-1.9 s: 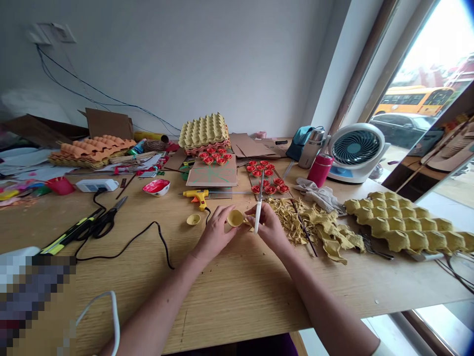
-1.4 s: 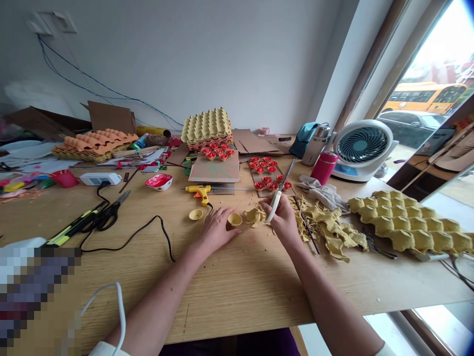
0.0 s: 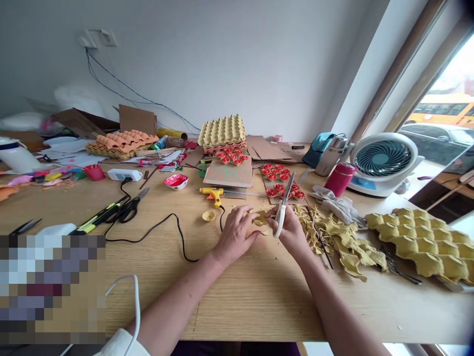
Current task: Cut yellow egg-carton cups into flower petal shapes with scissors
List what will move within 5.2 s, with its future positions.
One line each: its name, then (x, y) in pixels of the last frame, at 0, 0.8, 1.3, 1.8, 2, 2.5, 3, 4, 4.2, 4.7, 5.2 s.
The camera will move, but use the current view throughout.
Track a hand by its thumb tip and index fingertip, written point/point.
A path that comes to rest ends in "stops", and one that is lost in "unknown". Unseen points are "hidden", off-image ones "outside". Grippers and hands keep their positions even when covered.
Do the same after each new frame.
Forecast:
white-handled scissors: (283, 208) (285, 206) (283, 208) (265, 220) (261, 225) (259, 227) (260, 227) (265, 219) (272, 211) (276, 208) (268, 215)
yellow egg-carton cup piece: (261, 218) (262, 221) (262, 221) (244, 207) (238, 200) (241, 204) (244, 209) (234, 201) (248, 213) (256, 221) (244, 211)
left hand: (259, 231)/(261, 217) (255, 217)/(255, 214) (259, 223)/(259, 216) (241, 208)/(239, 205) (240, 208)/(234, 203) (244, 215)/(239, 199) (246, 220)/(240, 194) (227, 199)/(229, 200) (241, 207)/(244, 209) (248, 213)/(252, 217) (237, 205)/(240, 205)
right hand: (267, 220)/(272, 214) (271, 218)/(273, 213) (267, 220)/(273, 216) (258, 225)/(266, 230) (257, 230)/(265, 234) (257, 233)/(264, 235) (258, 232)/(265, 234) (260, 223)/(264, 227) (263, 218)/(263, 219) (263, 221)/(266, 215) (262, 222)/(263, 224)

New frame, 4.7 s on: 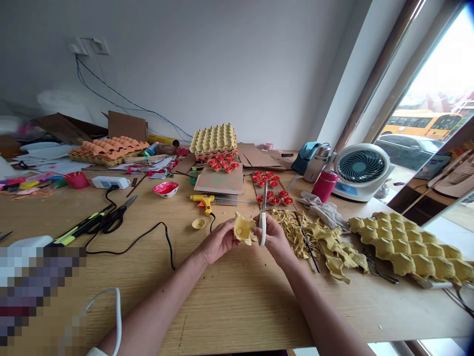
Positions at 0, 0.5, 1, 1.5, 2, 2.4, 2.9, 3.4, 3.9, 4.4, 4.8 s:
white-handled scissors: (264, 215) (257, 222) (248, 234) stops
yellow egg-carton cup piece: (244, 228) (233, 218) (228, 216) (233, 220) (232, 220) (230, 217) (232, 216) (233, 217) (229, 212) stops
left hand: (238, 220)/(242, 224) (226, 213)/(230, 213) (221, 210)/(225, 209) (227, 214)/(230, 213) (225, 211)/(230, 213) (222, 210)/(231, 210) (232, 221)/(232, 212) (230, 219)/(231, 213) (226, 216)/(230, 208) (239, 226)/(237, 211) (238, 225)/(235, 211)
right hand: (252, 228)/(255, 222) (251, 229)/(252, 231) (244, 240)/(243, 245) (242, 244)/(247, 247) (243, 243)/(253, 247) (243, 243)/(254, 248) (246, 241)/(251, 244) (246, 242)/(256, 247) stops

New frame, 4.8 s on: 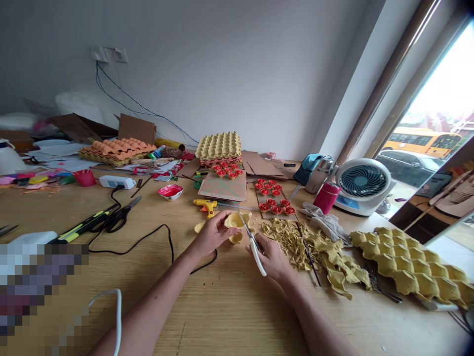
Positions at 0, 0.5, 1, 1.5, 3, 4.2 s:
white-handled scissors: (253, 244) (253, 244) (253, 245) (252, 247) (253, 244) (264, 229)
yellow egg-carton cup piece: (234, 220) (233, 218) (235, 225) (233, 223) (235, 218) (227, 211)
left hand: (242, 232)/(239, 217) (235, 223)/(230, 215) (238, 232)/(232, 222) (233, 227)/(232, 220) (235, 223)/(232, 216) (224, 212)/(225, 211)
right hand: (248, 247)/(259, 253) (247, 248)/(259, 253) (249, 248)/(256, 251) (247, 251)/(258, 256) (246, 247)/(259, 255) (257, 233)/(266, 244)

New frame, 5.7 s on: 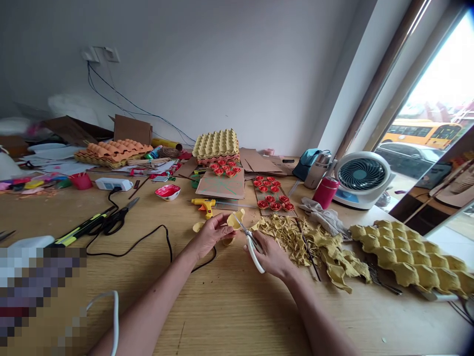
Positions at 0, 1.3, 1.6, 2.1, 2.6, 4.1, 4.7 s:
white-handled scissors: (250, 242) (251, 244) (251, 243) (250, 244) (251, 244) (260, 229) (256, 229)
right hand: (246, 247)/(255, 249) (247, 248)/(256, 250) (247, 247)/(257, 252) (247, 248)/(255, 251) (246, 248)/(258, 253) (254, 233)/(259, 243) (249, 233)/(255, 241)

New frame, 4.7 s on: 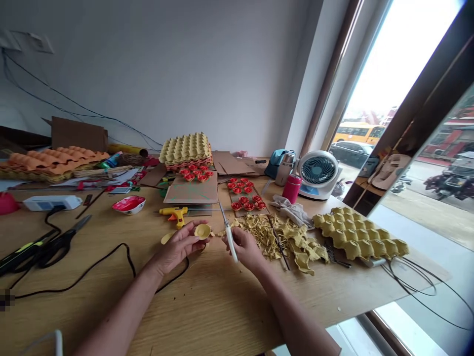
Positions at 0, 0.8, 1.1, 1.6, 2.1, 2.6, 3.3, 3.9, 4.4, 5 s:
white-handled scissors: (228, 232) (223, 237) (224, 236) (233, 230) (233, 242) (234, 244) (231, 247) (232, 239) (231, 230) (225, 249)
yellow egg-carton cup piece: (202, 231) (211, 244) (214, 247) (176, 243) (166, 255) (165, 257) (175, 257) (172, 240) (183, 239) (198, 236)
left hand: (203, 234)/(207, 222) (215, 242)/(223, 238) (218, 246)/(228, 238) (174, 238)/(182, 238) (161, 250)/(167, 252) (163, 268)/(164, 254) (170, 258)/(165, 263) (169, 237)/(170, 243) (180, 235)/(180, 238) (199, 233)/(196, 243)
right hand: (221, 238)/(229, 245) (215, 248)/(223, 248) (216, 248)/(221, 247) (228, 237)/(228, 241) (227, 249)/(229, 250) (229, 251)/(230, 253) (226, 252)/(227, 256) (227, 245)/(225, 247) (227, 229)/(224, 240) (219, 259)/(225, 258)

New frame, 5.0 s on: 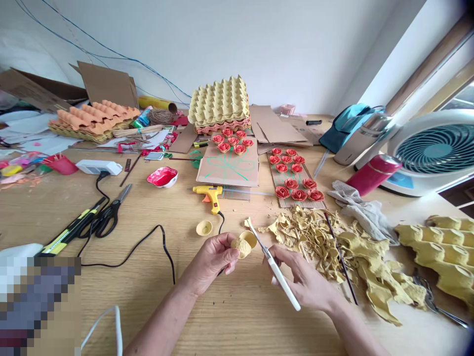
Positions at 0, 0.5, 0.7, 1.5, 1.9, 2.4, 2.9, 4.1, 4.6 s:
white-handled scissors: (272, 263) (278, 242) (277, 244) (283, 246) (283, 249) (283, 246) (282, 246) (268, 265) (261, 276)
yellow egg-carton cup piece: (241, 247) (255, 259) (255, 264) (257, 259) (256, 263) (255, 259) (257, 262) (241, 247) (240, 243)
left hand: (242, 250)/(236, 251) (257, 262)/(251, 266) (254, 261)/(254, 265) (253, 266)/(254, 259) (251, 269)/(254, 263) (250, 263)/(251, 257) (251, 265)/(255, 261) (232, 248)/(234, 245) (234, 245)/(240, 246)
right hand: (266, 278)/(272, 275) (263, 264)/(265, 251) (262, 265)/(262, 253) (264, 268)/(269, 253) (261, 272)/(268, 255) (264, 267)/(267, 251) (262, 270)/(267, 253) (262, 283)/(263, 277) (254, 294)/(255, 287)

